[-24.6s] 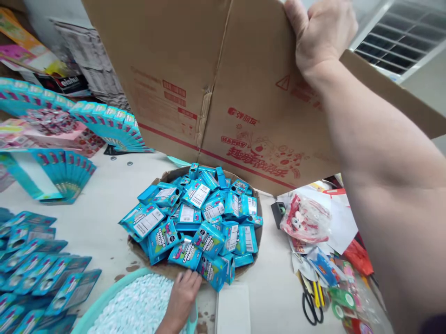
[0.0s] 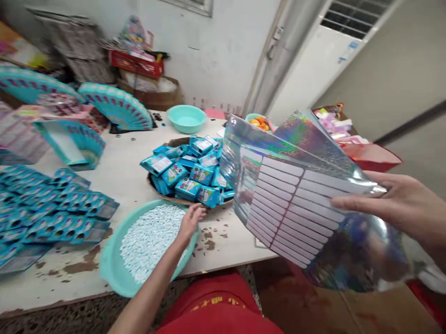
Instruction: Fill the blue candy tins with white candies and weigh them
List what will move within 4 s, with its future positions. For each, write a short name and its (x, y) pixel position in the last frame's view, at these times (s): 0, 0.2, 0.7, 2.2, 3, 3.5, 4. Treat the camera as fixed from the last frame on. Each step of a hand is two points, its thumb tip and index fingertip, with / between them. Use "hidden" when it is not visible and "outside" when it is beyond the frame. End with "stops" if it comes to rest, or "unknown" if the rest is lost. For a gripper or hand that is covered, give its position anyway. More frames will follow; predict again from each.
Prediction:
stack of holographic pouches with white label sheet: (307, 199) (310, 224) (280, 279) (238, 270) (240, 287) (238, 287) (233, 294)
left hand: (200, 210)/(199, 207) (217, 217)/(220, 218) unknown
right hand: (334, 202)/(326, 182) (343, 241)/(332, 222) (308, 308)/(307, 306) (263, 292)/(259, 283) (261, 299)/(258, 290) (264, 308)/(256, 297) (252, 310)/(249, 299)

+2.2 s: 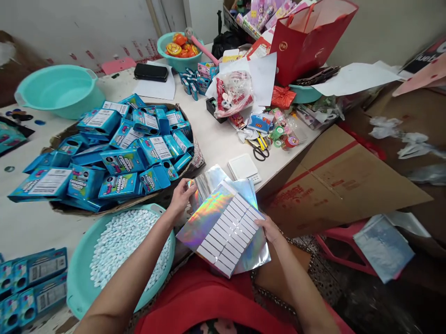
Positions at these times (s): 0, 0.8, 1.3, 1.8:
stack of holographic pouches with white label sheet: (224, 223) (235, 230) (235, 230) (232, 238)
left hand: (196, 186)/(193, 185) (215, 193)/(215, 190) unknown
right hand: (254, 222)/(251, 216) (255, 227)/(252, 220) (259, 231)/(252, 225) (250, 240)/(247, 231)

